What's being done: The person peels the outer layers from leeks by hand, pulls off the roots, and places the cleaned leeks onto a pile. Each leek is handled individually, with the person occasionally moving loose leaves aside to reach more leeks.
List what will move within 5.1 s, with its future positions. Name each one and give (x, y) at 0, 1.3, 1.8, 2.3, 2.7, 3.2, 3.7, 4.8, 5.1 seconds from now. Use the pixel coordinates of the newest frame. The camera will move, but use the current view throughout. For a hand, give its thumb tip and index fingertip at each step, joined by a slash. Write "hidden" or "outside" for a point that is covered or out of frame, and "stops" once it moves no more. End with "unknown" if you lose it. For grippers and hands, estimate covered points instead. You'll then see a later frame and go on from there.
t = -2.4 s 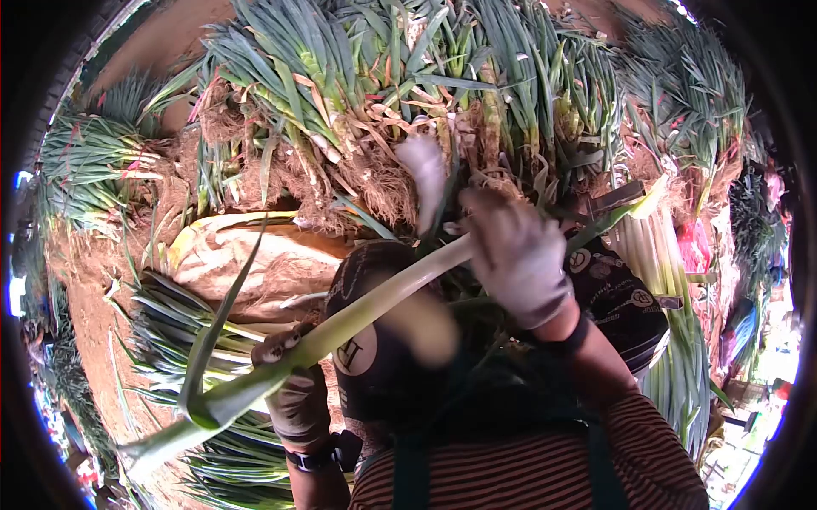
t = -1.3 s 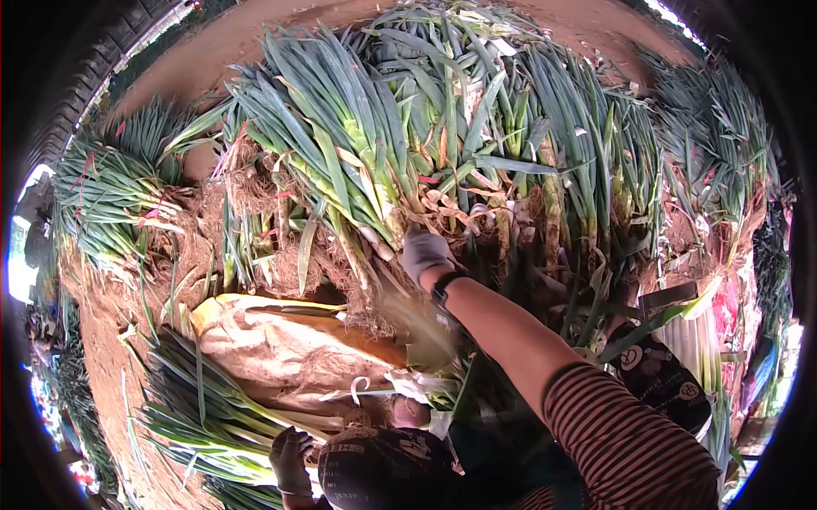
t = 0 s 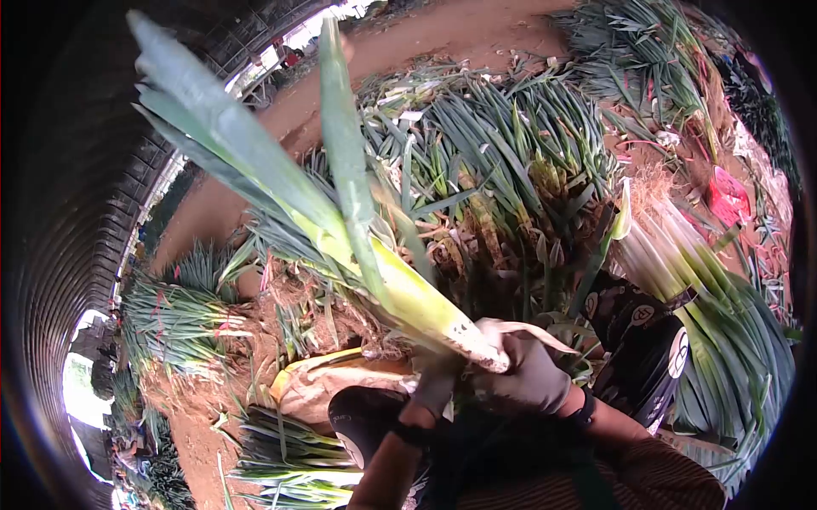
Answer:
thick leek with roots: (370, 265) (374, 239) (367, 258) (363, 255) (341, 281) (383, 249) (445, 196) (368, 255) (353, 234)
left hand: (449, 349)/(454, 344) (400, 309)/(428, 311) (357, 291)/(373, 265) (445, 339)/(452, 332) (303, 295)/(305, 275) (360, 322)/(365, 318) (389, 331)/(406, 331) (337, 293)/(340, 287) (444, 345)/(442, 350)
right hand: (480, 381)/(474, 350) (500, 365)/(498, 345) (509, 398)/(481, 394) (509, 405)/(488, 387) (505, 358)/(516, 333) (492, 368)/(494, 346) (532, 317)/(535, 296) (518, 338)/(521, 314) (518, 342)/(519, 317)

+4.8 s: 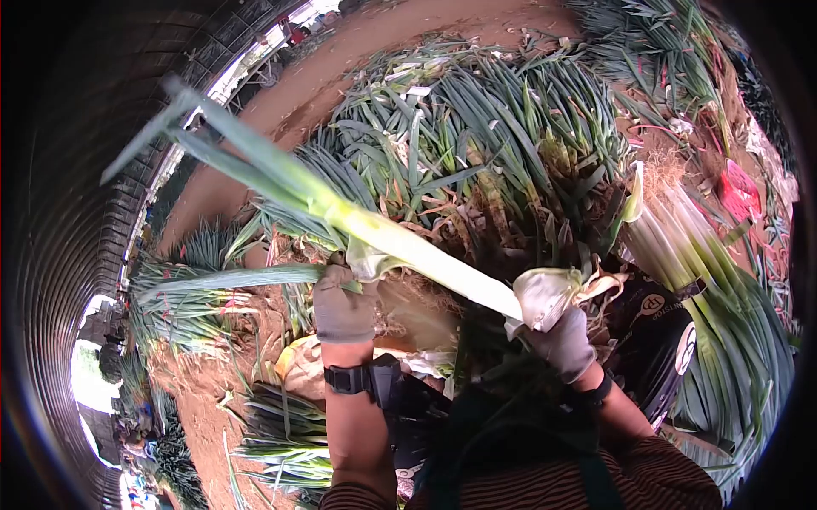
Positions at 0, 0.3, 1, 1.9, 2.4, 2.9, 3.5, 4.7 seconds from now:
thick leek with roots: (370, 229) (355, 208) (346, 238) hidden hidden (345, 245) (352, 261) (367, 369)
left hand: (338, 268)/(341, 262) (448, 323)/(446, 328) (348, 279)/(347, 263) (398, 281)/(408, 272) unknown
right hand: (523, 320)/(527, 295) (523, 324)/(525, 297) (526, 311)/(526, 292) (490, 360)/(491, 335) unknown

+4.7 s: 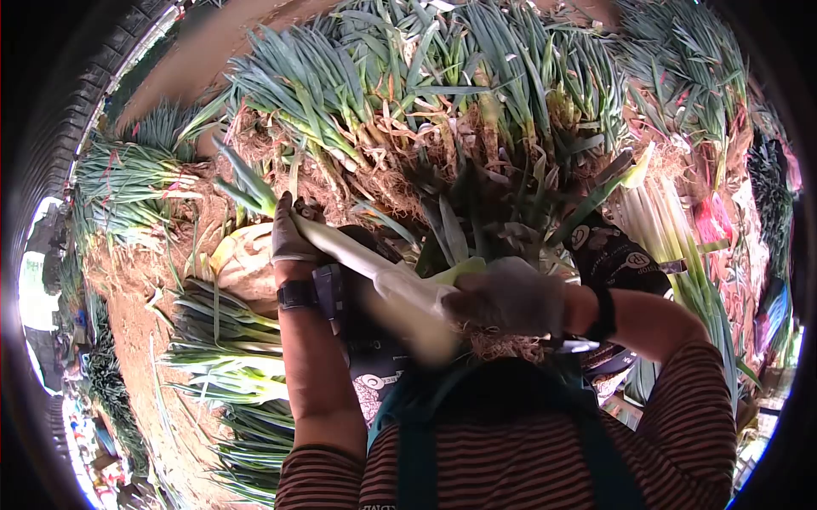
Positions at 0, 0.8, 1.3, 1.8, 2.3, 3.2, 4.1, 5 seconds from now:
thick leek with roots: (345, 250) (343, 253) (330, 264) (339, 259) (337, 259) (334, 251) (292, 250) (277, 263)
curled pale leek sheath: hidden hidden hidden (424, 308) (482, 317) (549, 172) (568, 161) (568, 161)
left hand: (286, 190)/(292, 203) (278, 207)/(283, 218) (262, 241)/(266, 245) (276, 216)/(285, 224) (273, 216)/(278, 224) (250, 245)/(258, 245) (266, 255)/(261, 246) (221, 281)/(231, 266)
right hand: (448, 312)/(470, 304) (560, 403)/(568, 380) (491, 228)/(476, 182) (382, 248)/(366, 287) (477, 269)/(451, 314) (519, 191)/(532, 143) (423, 244)/(428, 226) (416, 252)/(414, 245)

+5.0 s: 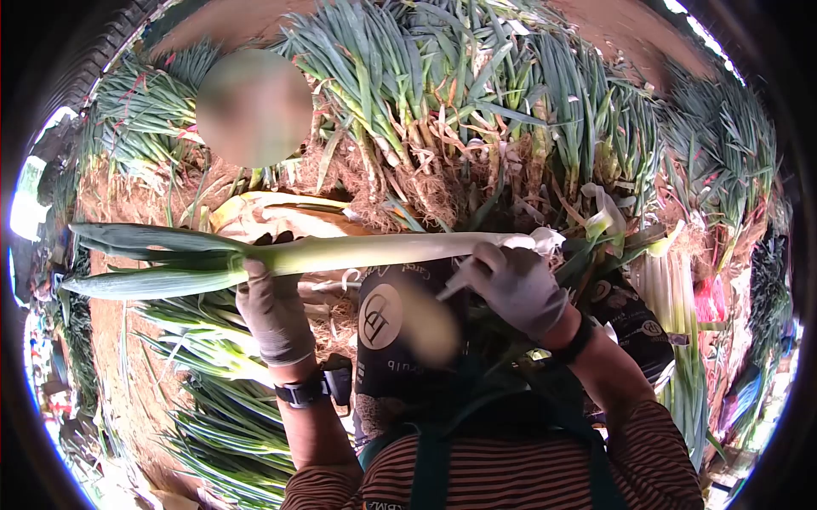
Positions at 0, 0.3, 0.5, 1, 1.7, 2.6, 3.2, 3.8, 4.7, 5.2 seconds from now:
thick leek with roots: (325, 252) (315, 258) (326, 270) (331, 250) (358, 252) (317, 237) (248, 194) (424, 243) (374, 290) (371, 316)
left hand: (250, 258)/(262, 240) (246, 270)/(263, 251) (274, 289)/(281, 246) (242, 248)/(284, 220) (318, 256)/(326, 240) (334, 225)/(351, 208) (479, 244)/(477, 218) (357, 189)/(387, 170) (244, 243)/(289, 228) (210, 282)/(254, 262)
right hand: (478, 278)/(480, 270) (554, 290)/(553, 270) (536, 272)/(541, 221) (557, 278)/(561, 268) (560, 288)/(563, 269) (515, 347)/(507, 325) (561, 320)/(573, 303) (549, 322)/(553, 294) (516, 323)/(512, 312) (505, 312)/(503, 312)

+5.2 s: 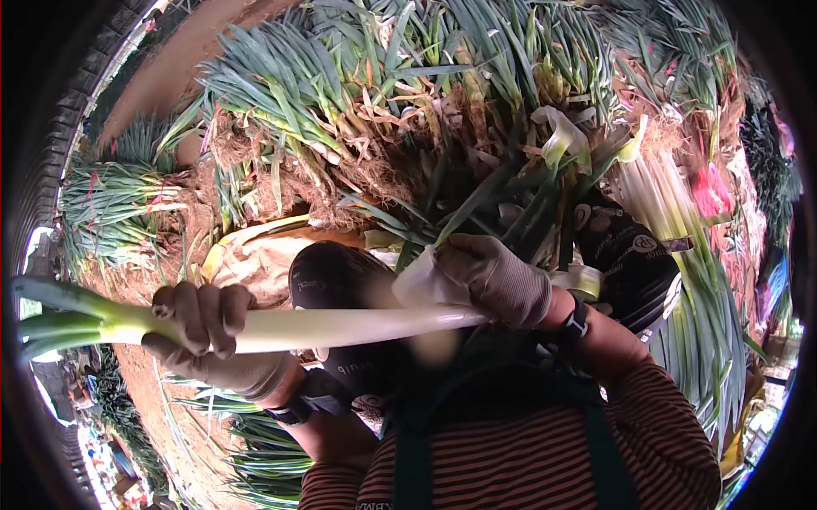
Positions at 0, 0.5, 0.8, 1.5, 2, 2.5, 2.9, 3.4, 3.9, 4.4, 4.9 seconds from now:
thick leek with roots: (268, 330) (260, 352) (244, 359) (246, 354) (241, 348) (243, 344) (241, 333) (234, 332) (238, 327) (234, 292) (239, 288)
left hand: (145, 341)/(161, 320) (140, 368)/(150, 354) (140, 401)/(154, 393) (150, 410)/(161, 401) (145, 403)/(161, 397) (142, 383)/(156, 375) (134, 359)/(156, 352) (133, 352)/(151, 340) (140, 341)/(157, 329) (167, 310)/(162, 281) (163, 300)/(172, 289)
right hand: (439, 279)/(440, 279) (467, 297)/(456, 262) (395, 296)/(396, 289) (399, 256)/(409, 246) (396, 298)/(391, 283) (391, 301)/(398, 286) (391, 301)/(391, 285) (382, 304)/(380, 281) (390, 291)/(389, 276) (401, 278)/(402, 262) (393, 277)/(396, 266)

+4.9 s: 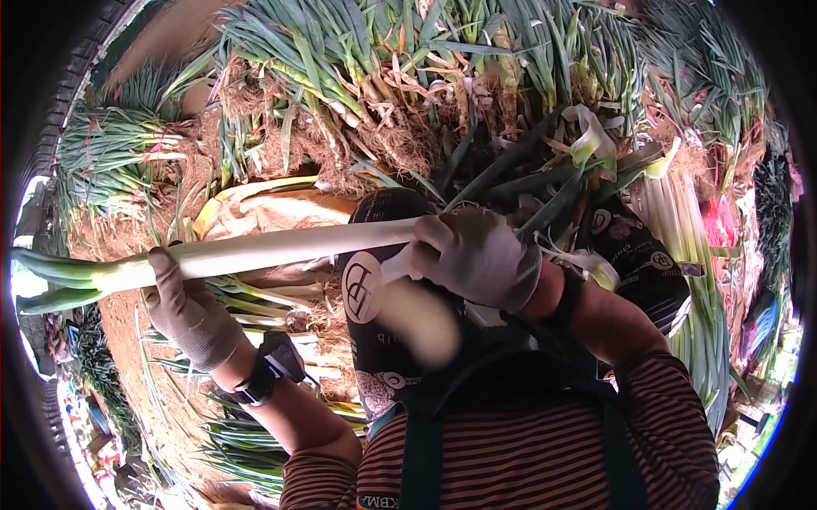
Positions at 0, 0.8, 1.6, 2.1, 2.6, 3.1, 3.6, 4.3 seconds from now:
thick leek with roots: (243, 252) (275, 252) (283, 261) (220, 261) (666, 103) hidden hidden (740, 317)
left hand: (149, 261)/(161, 247) (184, 273)/(196, 261) (205, 286)/(208, 272) (188, 287)/(199, 268) (383, 267)/(333, 222) (554, 136)/(541, 90) (700, 194)/(712, 178) (684, 235)/(687, 236)
right hand: (422, 257)/(429, 246) (520, 256)/(524, 218) (491, 218)/(482, 204) (562, 197)/(557, 177) (589, 91)/(550, 105) (757, 225)/(734, 126) unknown

